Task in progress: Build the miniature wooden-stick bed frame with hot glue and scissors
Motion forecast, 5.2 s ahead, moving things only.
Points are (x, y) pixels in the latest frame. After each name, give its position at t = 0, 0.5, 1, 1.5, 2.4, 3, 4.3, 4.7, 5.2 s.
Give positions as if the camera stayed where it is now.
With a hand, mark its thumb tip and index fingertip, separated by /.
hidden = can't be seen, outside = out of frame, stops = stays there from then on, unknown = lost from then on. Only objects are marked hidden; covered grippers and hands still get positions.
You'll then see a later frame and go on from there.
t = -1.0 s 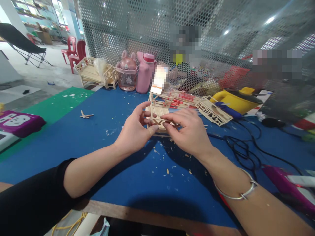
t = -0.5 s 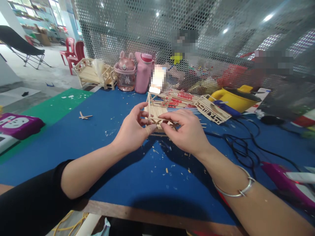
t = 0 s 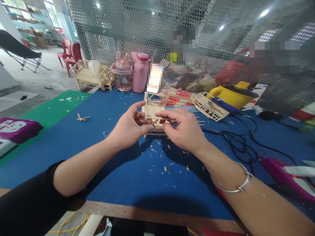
left hand: (153, 126)/(147, 104) (152, 128)/(146, 104) (153, 128)/(150, 123) (152, 126)/(150, 127) (151, 126)/(152, 125) (153, 127)/(153, 125) stops
right hand: (166, 122)/(155, 116) (188, 111)/(187, 98) (167, 132)/(164, 132) (158, 121)/(154, 122) (158, 116)/(154, 115) (160, 115)/(153, 111) (159, 115)/(156, 109) (160, 116)/(156, 107) (161, 115)/(155, 110)

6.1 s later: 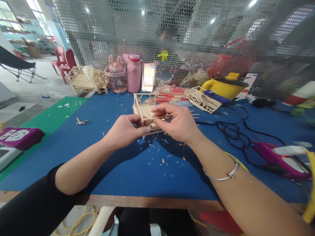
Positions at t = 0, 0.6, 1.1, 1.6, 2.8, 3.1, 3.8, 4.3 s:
left hand: (153, 128)/(152, 124) (152, 124)/(153, 122) (152, 123)/(153, 121) (152, 129)/(152, 122) (151, 123)/(151, 123) (152, 124)/(150, 121) (150, 125)/(146, 129) (135, 121)/(137, 112)
right hand: (155, 119)/(151, 112) (157, 119)/(150, 111) (159, 117)/(152, 110) (158, 116)/(152, 111) (154, 111)/(150, 106) (155, 105)/(155, 112) (156, 114)/(153, 119) (178, 100)/(174, 95)

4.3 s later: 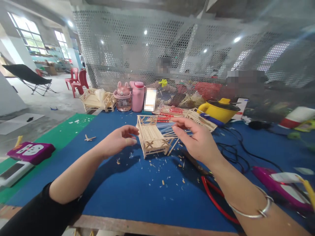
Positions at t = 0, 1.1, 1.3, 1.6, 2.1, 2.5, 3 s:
miniature wooden-stick bed frame: (152, 136) (156, 138) (155, 138) (158, 138) (161, 138) (159, 138) (155, 137)
left hand: (138, 142)/(139, 134) (132, 132)/(132, 130) (133, 132)/(133, 128) (141, 140)/(138, 128) (157, 160)/(159, 153) (145, 146)/(150, 140) (146, 141)/(136, 123)
right hand: (173, 128)/(170, 122) (176, 142)/(172, 138) (176, 142)/(172, 138) (182, 142)/(176, 137) (162, 164)/(157, 165) (171, 152)/(173, 168) (169, 158)/(170, 166)

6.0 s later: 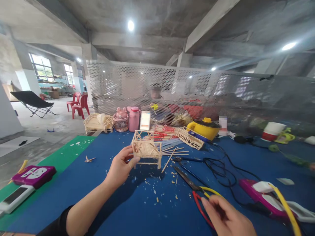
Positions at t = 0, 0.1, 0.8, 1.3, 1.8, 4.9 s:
miniature wooden-stick bed frame: (147, 149) (144, 148) (144, 149) (144, 151) (142, 151) (138, 139)
blue hot glue gun: (198, 136) (198, 136) (194, 135) (189, 135) (163, 148) hidden
left hand: (139, 156)/(140, 150) (138, 155)/(139, 149) (141, 157)/(141, 151) (143, 159)/(143, 154) (142, 161)/(143, 154) (135, 165)/(143, 160)
right hand: (202, 195)/(208, 202) (202, 183)/(207, 188) unknown

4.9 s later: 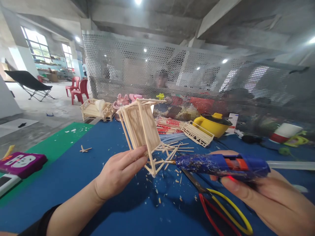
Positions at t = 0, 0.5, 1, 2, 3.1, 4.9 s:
miniature wooden-stick bed frame: (143, 133) (143, 133) (146, 135) (151, 142) (207, 129) hidden
blue hot glue gun: hidden (221, 164) (227, 129) (204, 129) hidden (208, 133)
scissors with red and yellow handles: (207, 195) (207, 195) (207, 195) (207, 195) (207, 195) (242, 203)
left hand: (137, 164)/(148, 159) (138, 165)/(148, 160) (140, 162)/(147, 156) (140, 145)/(142, 138) (174, 162)/(170, 156) unknown

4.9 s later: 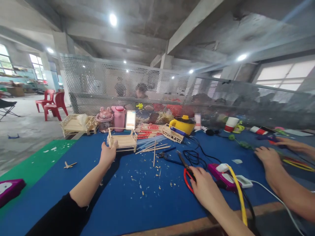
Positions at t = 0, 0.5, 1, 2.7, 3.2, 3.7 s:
miniature wooden-stick bed frame: hidden (124, 137) (122, 136) (118, 129) (116, 125) (109, 122)
scissors with red and yellow handles: (188, 172) (171, 163) stops
thin wooden stick: (155, 153) (155, 153) (134, 165) hidden hidden hidden
right hand: (191, 175)/(185, 167) (152, 159)/(157, 152) (142, 153)/(138, 154) unknown

